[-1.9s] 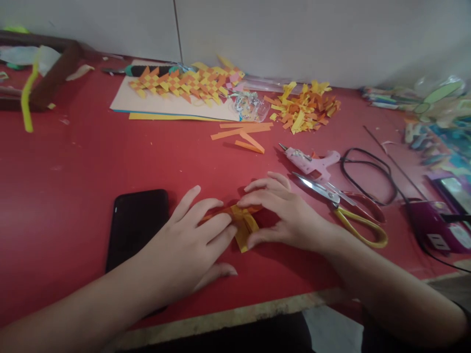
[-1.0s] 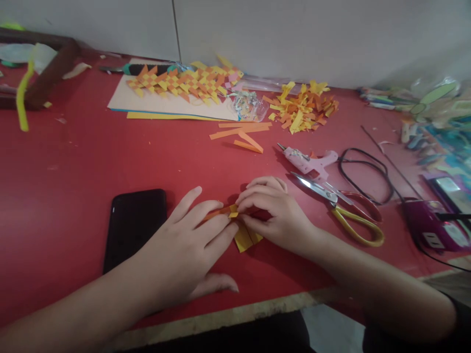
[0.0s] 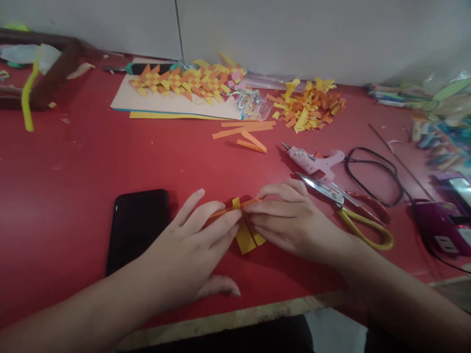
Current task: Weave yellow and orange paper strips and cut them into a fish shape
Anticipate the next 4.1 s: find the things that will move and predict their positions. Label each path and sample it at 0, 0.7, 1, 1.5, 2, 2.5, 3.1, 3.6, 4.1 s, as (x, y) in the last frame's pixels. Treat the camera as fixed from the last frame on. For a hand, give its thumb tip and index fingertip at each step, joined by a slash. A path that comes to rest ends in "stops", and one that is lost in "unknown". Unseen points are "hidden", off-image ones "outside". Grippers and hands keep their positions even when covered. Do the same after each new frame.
folded orange paper strip: (254, 142) (254, 142) (254, 142) (254, 142) (254, 142) (260, 141) (258, 229) (245, 231) (248, 222)
left hand: (243, 292)/(238, 224) (242, 293)/(241, 223) (244, 294)/(243, 221) (242, 297)/(243, 219) (243, 297)/(240, 221) (244, 335)/(237, 221) (247, 321)/(235, 227) (242, 316)/(235, 228) (240, 314)/(235, 228)
right hand: (254, 221)/(251, 232) (253, 218)/(245, 216) (254, 222)/(245, 222) (256, 228)/(244, 221) (266, 195)/(256, 183) (252, 150)/(250, 138) (279, 266)/(246, 231) (256, 212)/(253, 209) (253, 212)/(248, 207)

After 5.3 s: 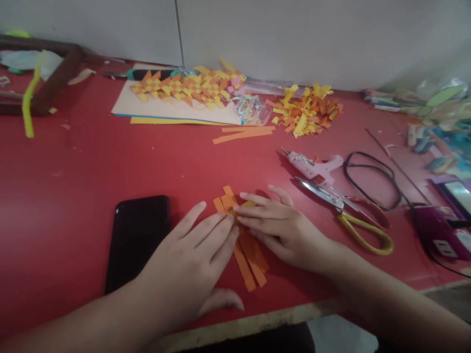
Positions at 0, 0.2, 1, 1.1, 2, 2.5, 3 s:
right hand: (255, 226)/(235, 222) (253, 227)/(235, 221) (254, 232)/(238, 226) (254, 233)/(240, 230) (255, 237)/(243, 239) (260, 236)/(248, 238) (261, 229)/(246, 220)

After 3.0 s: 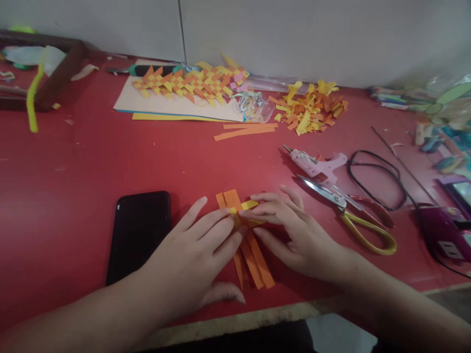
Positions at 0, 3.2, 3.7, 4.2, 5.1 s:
pink hot glue gun: (316, 165) (290, 213) (303, 189) (313, 168) (313, 168)
left hand: (248, 298)/(243, 232) (244, 324)/(244, 226) (242, 321)/(244, 228) (241, 325)/(242, 227) (241, 320)/(244, 226)
right hand: (262, 226)/(247, 218) (306, 209)/(330, 209) unknown

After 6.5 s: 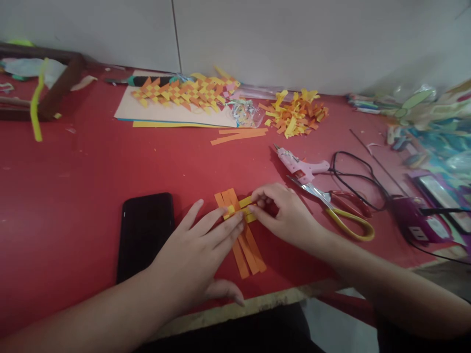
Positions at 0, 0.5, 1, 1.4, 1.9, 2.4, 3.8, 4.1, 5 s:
woven yellow and orange paper strips: (239, 218) (240, 218) (239, 218) (236, 202) (237, 217) (236, 220) (242, 227) stops
folded orange paper strip: (249, 233) (250, 233) (249, 236) (248, 192) (239, 222) (237, 234) hidden hidden hidden
left hand: (248, 302)/(245, 225) (251, 318)/(245, 223) (248, 301)/(246, 230) (232, 212)/(225, 203) (233, 209)/(231, 219) (231, 210)/(225, 228) (246, 261)/(234, 224) (250, 267)/(238, 229) (246, 261)/(239, 232)
right hand: (253, 206)/(254, 205) (258, 195)/(253, 194) (255, 212)/(256, 212) (252, 209)/(260, 208) (242, 215)/(247, 219) (237, 217)/(248, 224) (252, 220)/(237, 221) (244, 217)/(235, 209) (242, 239)/(240, 219)

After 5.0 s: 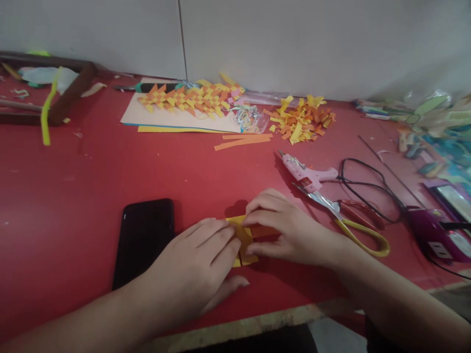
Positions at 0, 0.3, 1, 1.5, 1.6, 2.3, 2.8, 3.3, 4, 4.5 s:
left hand: (249, 275)/(241, 242) (247, 272)/(240, 240) (249, 271)/(241, 239) (247, 272)/(237, 243) (246, 272)/(235, 241) (248, 278)/(240, 233) (251, 283)/(247, 231) (250, 287)/(239, 238) (245, 273)/(234, 243) (250, 286)/(238, 238)
right hand: (245, 250)/(243, 228) (245, 246)/(239, 226) (238, 217)/(245, 225) (255, 223)/(240, 230) (256, 217)/(240, 225) (249, 213)/(242, 210) (252, 217)/(265, 225) unknown

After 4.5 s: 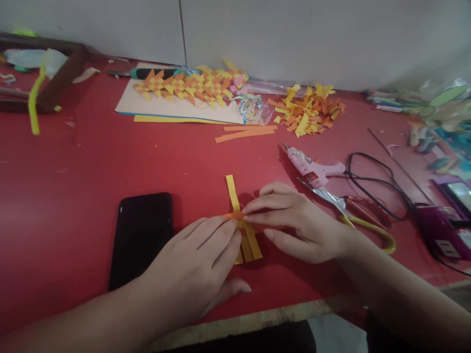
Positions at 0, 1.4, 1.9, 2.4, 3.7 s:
woven yellow and orange paper strips: (242, 227) (240, 226) (250, 223) (253, 211) (251, 212)
pink hot glue gun: (312, 168) (312, 168) (312, 168) (316, 172) (294, 205)
left hand: (252, 283)/(239, 234) (244, 260)/(226, 224) (241, 257)/(236, 232) (252, 273)/(242, 227) (260, 296)/(236, 229)
right hand: (269, 229)/(249, 230) (244, 224)/(240, 207) (252, 202)/(248, 202) (341, 171)/(317, 159) (296, 207)/(302, 211)

